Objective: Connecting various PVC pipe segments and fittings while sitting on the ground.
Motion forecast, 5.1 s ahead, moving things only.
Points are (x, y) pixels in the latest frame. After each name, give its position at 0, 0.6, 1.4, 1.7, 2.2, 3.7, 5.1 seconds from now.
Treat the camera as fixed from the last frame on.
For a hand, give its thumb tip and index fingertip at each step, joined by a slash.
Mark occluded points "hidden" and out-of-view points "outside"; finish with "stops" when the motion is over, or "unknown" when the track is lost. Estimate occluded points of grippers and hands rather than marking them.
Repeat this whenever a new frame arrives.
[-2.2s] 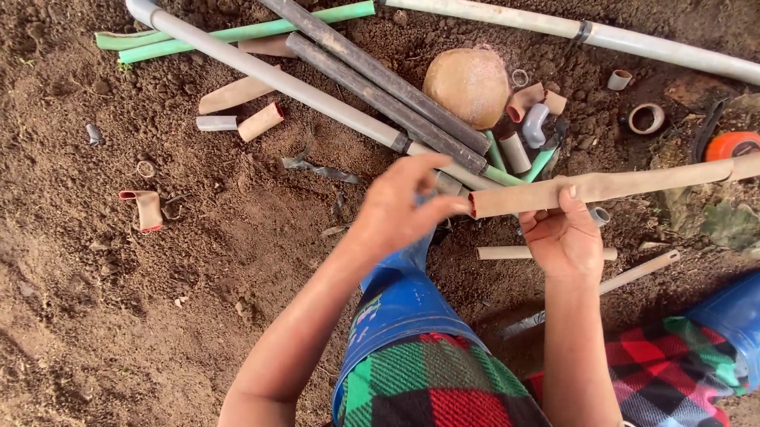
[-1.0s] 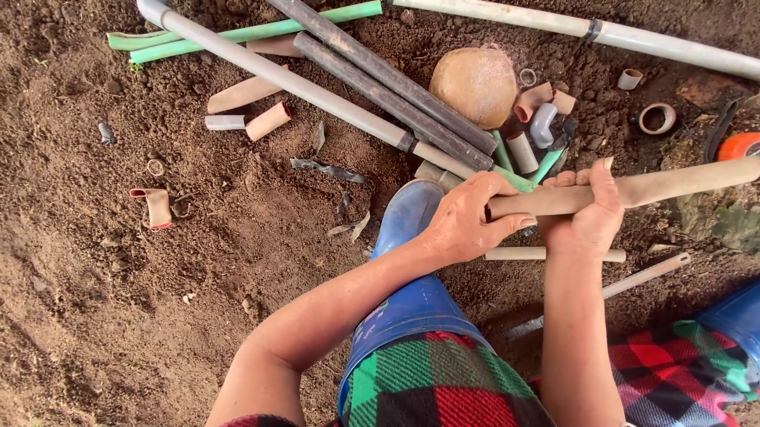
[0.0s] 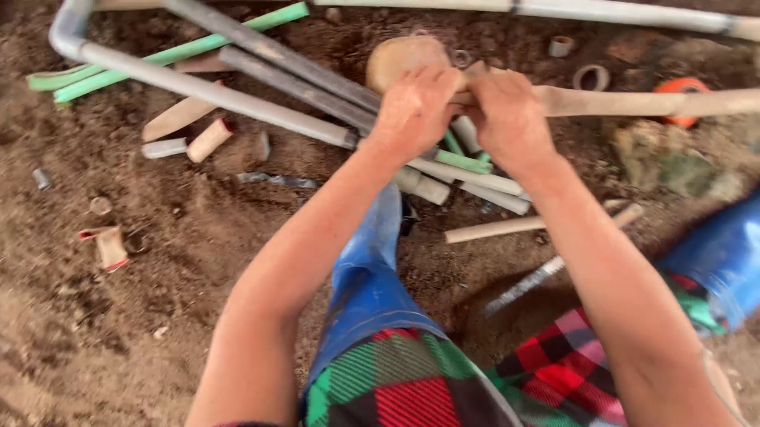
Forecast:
tan flexible hose with red lining: (629, 103) outside outside outside outside outside outside
hacksaw blade: (558, 261) (581, 242) (544, 225) (519, 218) (521, 226) (577, 240) (577, 240)
left hand: (452, 99)/(454, 89) (580, 44)/outside unknown
right hand: (472, 101)/(466, 80) (569, 253)/(569, 235) (469, 252)/(493, 256) (462, 253)/(487, 263) (465, 260)/(486, 268) (649, 176)/(696, 118) (728, 223)/outside

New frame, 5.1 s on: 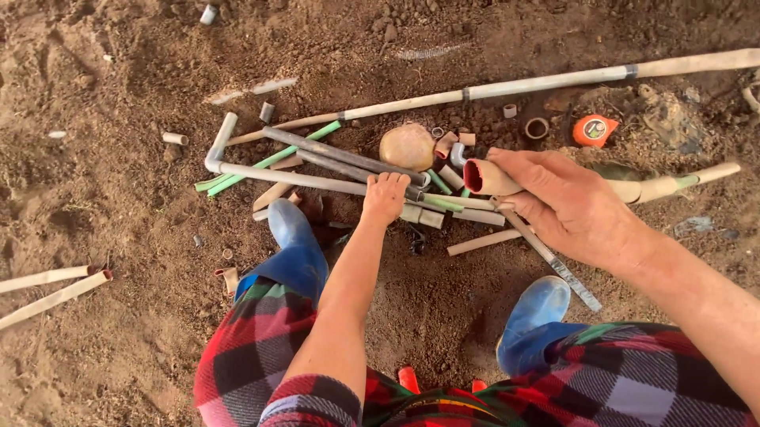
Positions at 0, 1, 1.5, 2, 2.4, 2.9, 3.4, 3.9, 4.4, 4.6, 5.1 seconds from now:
tan flexible hose with red lining: (617, 191) (596, 184) (610, 174) (621, 180) (612, 201) (658, 227) (648, 248) (644, 247) stops
short grey PVC pipe: (479, 216) (479, 216) (470, 221) (462, 226) (446, 205) (417, 166) (404, 198) (399, 207) stops
short green pipe piece: (443, 203) (443, 203) (437, 235) (413, 245) stops
left hand: (400, 191)/(402, 184) (390, 172)/(395, 162) (448, 207)/(453, 187) (445, 220)/(444, 217) (462, 216)/(466, 207) (430, 182)/(430, 153) (378, 200)/(372, 178) (377, 215)/(368, 194) (381, 212)/(376, 188) (387, 219)/(383, 189) (380, 215)/(380, 185)
right hand: (507, 200)/(494, 154) (497, 198)/(479, 158) (497, 193)/(480, 151) (496, 196)/(486, 151) (472, 214)/(443, 189) (497, 204)/(493, 166) (487, 226)/(485, 185) (486, 222)/(483, 182) (484, 223)/(474, 183) (484, 223)/(469, 179) (476, 225)/(478, 184)

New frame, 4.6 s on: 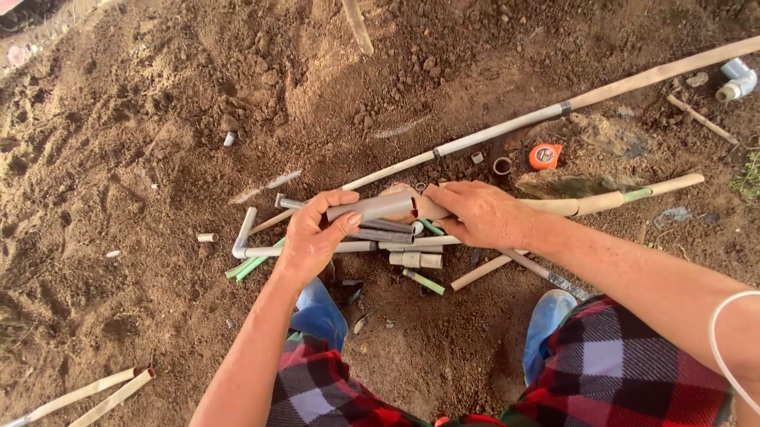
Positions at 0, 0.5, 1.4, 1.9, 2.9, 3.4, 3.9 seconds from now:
short grey PVC pipe: (369, 208) (368, 210) (371, 221) (378, 220) (389, 222) (391, 228) (384, 236)
left hand: (357, 216)/(355, 199) (352, 213)/(352, 197) (375, 224)/(368, 209) (379, 224)/(369, 204) (391, 226)/(380, 207) (391, 230)/(380, 211) (388, 240)/(382, 221)
right hand: (444, 220)/(424, 190) (436, 221)/(431, 192) (441, 219)/(431, 203) (446, 214)/(442, 207) (442, 225)/(441, 203) (441, 225)/(450, 215) (440, 229)/(447, 220)

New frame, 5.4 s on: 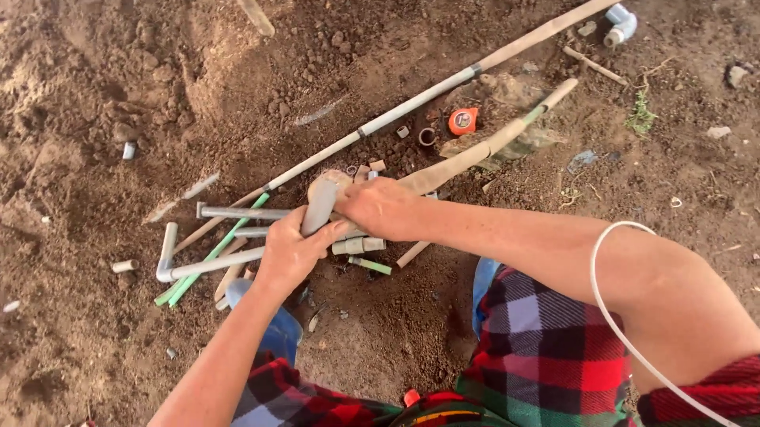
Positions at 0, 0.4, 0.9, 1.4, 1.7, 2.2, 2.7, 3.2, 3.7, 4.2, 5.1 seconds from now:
tan flexible hose with red lining: (457, 164) (454, 154) (460, 156) (486, 165) (483, 171) (479, 171) (478, 172) (479, 172) (491, 184) (501, 193) (495, 195)
short grey PVC pipe: (318, 208) (305, 181) (331, 192) (320, 203) (298, 219) (305, 219) (305, 221) (308, 225) (311, 233) (322, 244) (322, 246)
left hand: (344, 223)/(327, 231) (337, 195)/(322, 196) (343, 212)/(325, 197) (334, 214)/(322, 182) (306, 229)/(301, 201) (314, 234)/(311, 202) (311, 235)/(309, 206) (318, 236)/(315, 205) (323, 243)/(323, 216) (335, 256)/(336, 225) (339, 255)/(341, 226)
right hand: (342, 207)/(348, 211) (358, 205)/(346, 179) (354, 204)/(358, 197) (374, 198)/(366, 188) (365, 204)/(358, 183) (366, 212)/(350, 192) (369, 212)/(348, 189) (368, 214)/(349, 190) (368, 226)/(361, 210) (386, 233)/(384, 226) (388, 234)/(390, 228)

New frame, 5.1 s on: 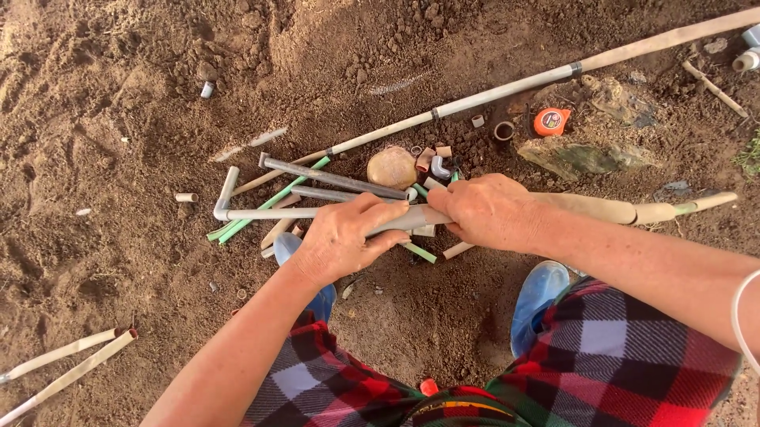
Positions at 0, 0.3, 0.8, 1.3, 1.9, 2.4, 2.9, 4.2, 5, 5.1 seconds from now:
tan flexible hose with red lining: (582, 208) (574, 216) (579, 215) (592, 204) (588, 218) (587, 207) (579, 217) (543, 229) (563, 220) (564, 220)
short grey PVC pipe: (387, 221) (384, 220) (385, 223) (386, 200) (395, 221) (394, 221) (391, 216) stops
left hand: (402, 234)/(411, 205) (400, 233)/(405, 210) (405, 229)/(408, 211) (395, 209)/(396, 185) (408, 236)/(408, 205) (407, 236)/(406, 206) (402, 232)/(408, 203) (394, 229)/(393, 201) (403, 226)/(399, 201) (404, 226)/(399, 201)
right hand: (451, 223)/(455, 218) (448, 226)/(450, 221) (454, 222)/(448, 219) (462, 202)/(440, 196) (460, 221)/(453, 225) (449, 222)/(450, 224) (419, 230)/(428, 218) (435, 221)/(425, 210) stops

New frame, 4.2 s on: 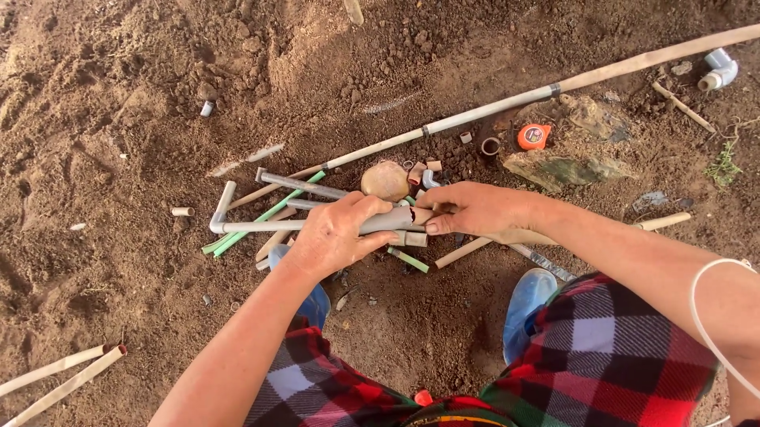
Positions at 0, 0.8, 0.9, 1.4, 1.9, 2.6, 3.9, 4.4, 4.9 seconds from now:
tan flexible hose with red lining: (528, 235) (547, 227) (547, 226) (547, 225) (548, 218) (553, 205) (550, 222) (542, 215) (540, 220)
right hand: (427, 229)/(417, 218) (429, 226)/(415, 213) (430, 228)/(414, 213) (424, 228)/(407, 200) (423, 225)/(402, 201) (412, 210)/(402, 201) (419, 220)/(409, 216) (414, 218)/(411, 209) (397, 221)/(394, 211)

